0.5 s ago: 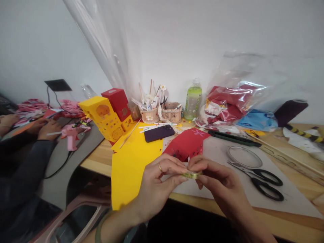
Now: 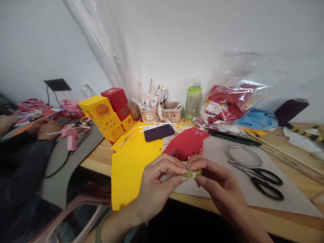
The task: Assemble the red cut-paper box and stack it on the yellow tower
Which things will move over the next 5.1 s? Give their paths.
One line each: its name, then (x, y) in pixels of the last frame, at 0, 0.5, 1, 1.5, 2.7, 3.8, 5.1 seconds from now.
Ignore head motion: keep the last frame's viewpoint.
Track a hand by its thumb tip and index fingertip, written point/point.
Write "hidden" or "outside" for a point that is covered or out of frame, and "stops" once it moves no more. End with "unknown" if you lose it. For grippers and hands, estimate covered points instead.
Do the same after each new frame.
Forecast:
small yellowish tape roll: (191, 174) (192, 176) (194, 177) (194, 177) (190, 178) (241, 201) (262, 235)
left hand: (189, 177)/(188, 176) (190, 178)/(190, 176) (192, 179)/(192, 178) (192, 181)/(194, 179) (188, 179)/(187, 178) (238, 209)/(244, 202) outside/(286, 240)
right hand: (193, 176)/(189, 172) (194, 176)/(191, 174) (194, 176)/(193, 177) (195, 176)/(195, 178) (192, 176)/(189, 177) (259, 208)/(249, 200) (276, 225)/(265, 217)

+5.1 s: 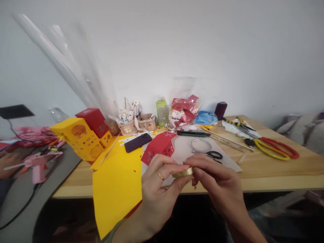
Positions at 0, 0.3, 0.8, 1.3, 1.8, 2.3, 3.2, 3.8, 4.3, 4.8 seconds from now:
small yellowish tape roll: (183, 173) (179, 169) (164, 164) (158, 162) (149, 164) (148, 167) (144, 170) (145, 173) (149, 169) (151, 160)
left hand: (190, 174)/(189, 169) (185, 171)/(181, 169) (167, 167)/(161, 164) (159, 166)/(156, 160) (151, 167)/(145, 161) (155, 170)/(149, 163) (152, 173)/(146, 168) (151, 174)/(150, 171) (153, 172)/(149, 167) (143, 161)/(149, 156)
right hand: (191, 167)/(182, 163) (186, 165)/(178, 163) (175, 160)/(167, 157) (167, 156)/(161, 153) (154, 165)/(154, 164) (152, 168)/(152, 171) (145, 172)/(149, 178) (145, 174)/(149, 180) (151, 166)/(153, 175) (154, 160)/(151, 164)

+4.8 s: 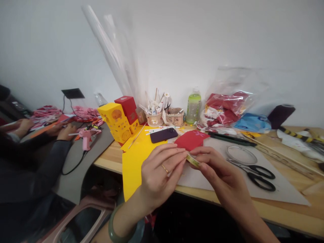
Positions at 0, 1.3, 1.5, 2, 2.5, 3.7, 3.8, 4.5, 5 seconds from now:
small yellowish tape roll: (193, 161) (214, 152) (227, 135) (224, 148) hidden hidden hidden hidden (217, 142)
red cut-paper box: (191, 141) (191, 141) (191, 141) (191, 137) (183, 132) (180, 122) (182, 123) (198, 118) (193, 139)
left hand: (184, 159)/(192, 156) (178, 133)/(179, 137) (182, 130)/(183, 136) (194, 140)/(187, 125) (173, 126)/(184, 129) (168, 127)/(171, 119) (171, 127)/(176, 121) (186, 154)/(174, 111) (179, 130)/(180, 125)
right hand: (195, 161)/(190, 165) (223, 156)/(213, 158) (229, 138)/(222, 142) (218, 145)/(217, 144) (188, 150)/(200, 124) (201, 134)/(196, 123) (199, 133)/(196, 124) (204, 128)/(204, 124) (211, 151)/(197, 149)

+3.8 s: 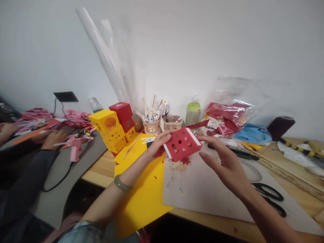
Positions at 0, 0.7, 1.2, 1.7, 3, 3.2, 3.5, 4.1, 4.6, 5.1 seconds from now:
red cut-paper box: (182, 142) (201, 138) (197, 162) (188, 152) (192, 156) (191, 149) (183, 141) (193, 152) (191, 146) (193, 139)
left hand: (169, 142)/(174, 133) (185, 174)/(173, 125) (178, 146)/(179, 138) (173, 153)/(173, 148) (180, 167)/(179, 159) (172, 154)/(168, 150) (165, 135)/(170, 134) (184, 157)/(182, 151) (180, 155)/(177, 152) (176, 157)/(180, 160)
right hand: (200, 150)/(196, 138) (206, 144)/(205, 139) (214, 172)/(198, 168) (231, 166)/(219, 156) (220, 167)/(219, 169) (227, 160)/(256, 144) (203, 165)/(207, 147) (205, 150)/(208, 155) (205, 158)/(208, 155) (212, 154)/(216, 139)

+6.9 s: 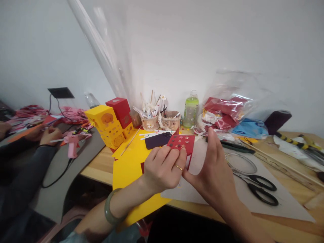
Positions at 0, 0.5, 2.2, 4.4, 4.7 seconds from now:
red cut-paper box: (181, 148) (181, 145) (194, 149) (167, 147) (184, 158)
left hand: (183, 157)/(188, 152) (184, 158)/(187, 157) (157, 136)/(153, 137) (145, 124)/(150, 117) (168, 131)/(174, 122)
right hand: (182, 161)/(208, 129) (198, 159)/(190, 145) (235, 159)/(238, 155) unknown

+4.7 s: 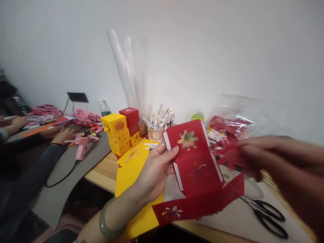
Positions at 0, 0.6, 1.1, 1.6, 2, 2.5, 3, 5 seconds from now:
red cut-paper box: (195, 172) (204, 180) (201, 186) (202, 188) (201, 188) (202, 186) (198, 186) (194, 186)
red paper flower cutout: (230, 154) (200, 154) (200, 157) (200, 158) (199, 157) (203, 156) (195, 154) (193, 154)
left hand: (181, 147)/(186, 139) (194, 157)/(196, 147) (191, 162)/(195, 153) (191, 164)/(194, 152) (192, 163)/(195, 151) (190, 157)/(195, 148) (189, 156)/(192, 148) (186, 153)/(190, 149)
right hand: (244, 147)/(242, 146) (209, 150)/(206, 152) (209, 152)/(204, 154) (210, 154)/(207, 153) (211, 152)/(207, 148) (217, 152)/(207, 142) (209, 149)/(199, 155) (205, 145)/(208, 146)

